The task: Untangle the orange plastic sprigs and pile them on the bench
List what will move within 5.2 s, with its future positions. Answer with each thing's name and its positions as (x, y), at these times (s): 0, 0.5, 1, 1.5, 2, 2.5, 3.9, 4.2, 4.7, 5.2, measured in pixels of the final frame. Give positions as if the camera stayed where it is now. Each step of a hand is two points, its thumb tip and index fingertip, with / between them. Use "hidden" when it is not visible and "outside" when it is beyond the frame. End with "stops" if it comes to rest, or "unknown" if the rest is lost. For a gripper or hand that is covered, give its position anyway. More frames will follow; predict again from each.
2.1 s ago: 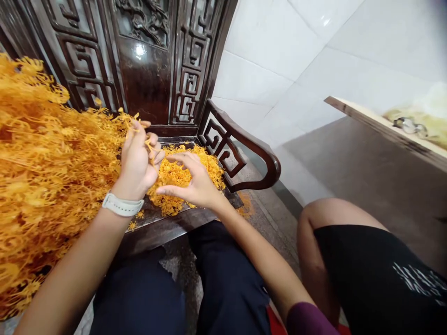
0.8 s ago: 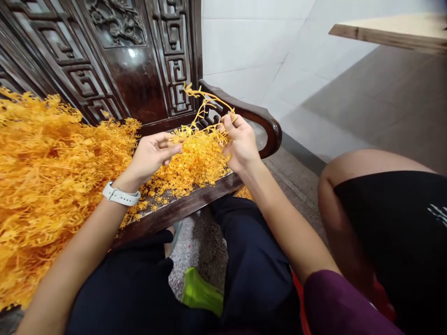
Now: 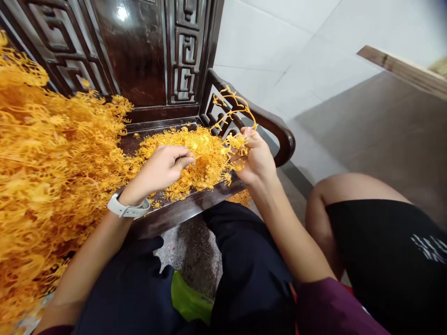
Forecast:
orange plastic sprig: (234, 123) (234, 133) (192, 144) (201, 145) (204, 157) (281, 104) (209, 152) (231, 133) (228, 146) (204, 166)
left hand: (194, 158)/(189, 168) (173, 157)/(174, 155) (180, 167)/(184, 159) (171, 155)/(167, 161) (173, 166)/(168, 168) (177, 166)/(171, 176) (189, 170)/(188, 154) (182, 172)/(186, 155) (168, 154)/(173, 145) (175, 161)/(176, 162)
right hand: (238, 127)/(241, 133) (246, 119)/(250, 135) (205, 135)/(213, 144) (211, 140)/(219, 148) (215, 148)/(223, 157) (285, 104)/(293, 119) (220, 138)/(226, 144) (243, 124)/(251, 134) (238, 136)/(243, 145) (207, 157)/(216, 162)

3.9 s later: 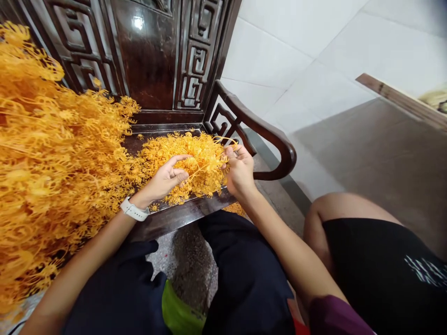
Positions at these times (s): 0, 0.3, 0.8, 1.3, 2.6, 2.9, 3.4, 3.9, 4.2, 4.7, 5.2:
orange plastic sprig: (213, 158) (236, 142) (234, 153) (208, 171) (200, 166) (204, 163) (205, 166) (210, 172) (209, 172) (213, 176) (213, 175)
left hand: (192, 174)/(192, 158) (185, 175)/(190, 159) (172, 156)/(177, 148) (179, 164)/(179, 165) (180, 166)/(175, 159) (187, 166)/(183, 162) (171, 171)/(178, 154) (187, 166)/(185, 152) (191, 168)/(188, 158) (199, 186)/(197, 172) (196, 185)/(198, 163)
right hand: (225, 145)/(230, 152) (249, 134)/(256, 144) (245, 145)/(249, 154) (212, 163)/(221, 168) (223, 159)/(226, 164) (227, 154)/(227, 159) (221, 156)/(222, 156) (223, 147)/(226, 156) (218, 151)/(223, 157) (232, 143)/(232, 160) (234, 145)/(233, 154)

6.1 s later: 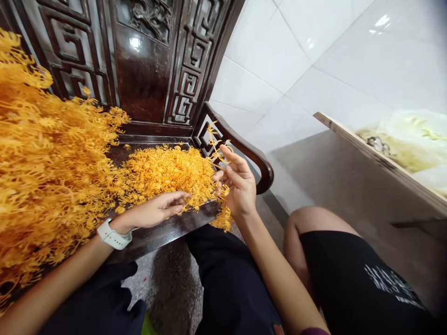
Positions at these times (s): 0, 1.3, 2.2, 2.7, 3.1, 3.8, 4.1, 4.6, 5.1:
orange plastic sprig: (219, 172) (181, 190) (206, 186) (190, 195) (184, 186) (201, 188) (259, 168) (213, 198) (241, 221)
left hand: (186, 209)/(193, 199) (183, 194)/(183, 188) (165, 172)/(165, 161) (188, 200)/(186, 189) (171, 180)/(168, 183) (182, 202)/(178, 207) (163, 193)/(163, 196) (208, 195)/(201, 204) (243, 210)/(223, 221)
right hand: (226, 166)/(226, 155) (181, 200)/(181, 201) (207, 178)/(206, 180) (196, 178)/(190, 182) (187, 184)/(186, 178) (205, 185)/(201, 191) (245, 168)/(242, 169) (217, 195)/(215, 191) (265, 209)/(248, 214)

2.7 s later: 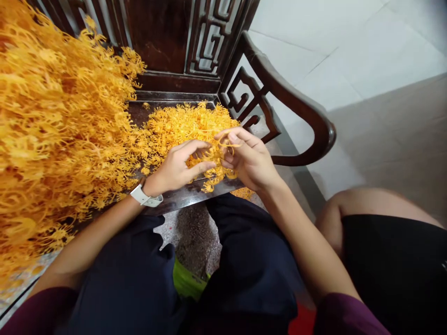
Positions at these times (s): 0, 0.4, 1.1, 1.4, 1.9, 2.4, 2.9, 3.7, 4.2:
orange plastic sprig: (219, 156) (210, 146) (232, 149) (324, 123) (252, 160) (304, 191) (299, 178) (294, 178) (288, 172)
left hand: (214, 164)/(212, 151) (195, 138)/(190, 143) (209, 164)/(204, 170) (187, 152)/(186, 157) (246, 156)/(233, 168) (312, 177)/(268, 190) (300, 166)/(278, 184) (322, 171)/(275, 186) (327, 153)/(278, 178)
right hand: (229, 133)/(219, 140) (214, 143)/(213, 136) (238, 146)/(232, 153) (298, 124)/(293, 126) (261, 155)/(257, 151) (375, 175)/(313, 183) (355, 157)/(305, 175) (342, 162)/(298, 179) (322, 152)/(293, 175)

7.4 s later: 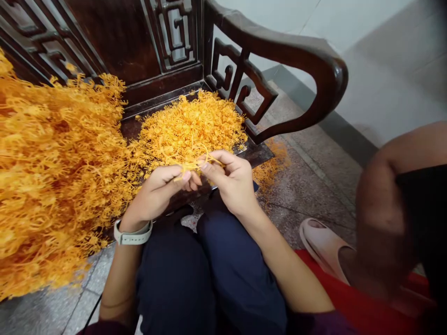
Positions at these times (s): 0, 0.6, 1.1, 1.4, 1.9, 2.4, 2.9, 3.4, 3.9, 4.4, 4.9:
orange plastic sprig: (196, 167) (195, 168) (199, 171) (192, 171) (200, 174) (197, 174) (195, 171) (190, 176) (188, 178) (193, 173) (190, 171)
left hand: (193, 173)/(198, 188) (189, 164)/(187, 167) (191, 166)/(188, 172) (183, 159)/(182, 168) (197, 177)/(195, 172) (190, 176)/(188, 176) (188, 169)/(187, 170) (190, 178)/(185, 179) (189, 181)/(184, 179) (190, 175)/(189, 178) (194, 177)/(189, 176)
right hand: (196, 162)/(199, 166) (196, 161)/(201, 174) (204, 152)/(202, 175) (194, 163)/(202, 177) (199, 172)/(202, 173) (193, 177)/(194, 170) (196, 175)/(196, 173) (185, 183)/(197, 183) (188, 189)/(195, 186) (189, 180)/(199, 182) (197, 176)/(197, 183)

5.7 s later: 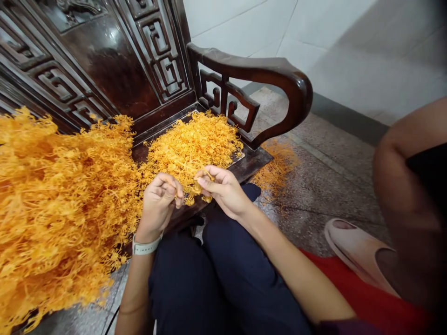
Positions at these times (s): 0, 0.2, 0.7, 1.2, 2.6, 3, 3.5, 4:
orange plastic sprig: (200, 184) (207, 180) (324, 169) (422, 166) (208, 185) (194, 178) (222, 171) (260, 140)
left hand: (175, 184)/(174, 187) (172, 178)/(174, 177) (175, 147)/(167, 132) unknown
right hand: (196, 181)/(199, 179) (208, 173)/(209, 171) (341, 183)/(338, 182) unknown

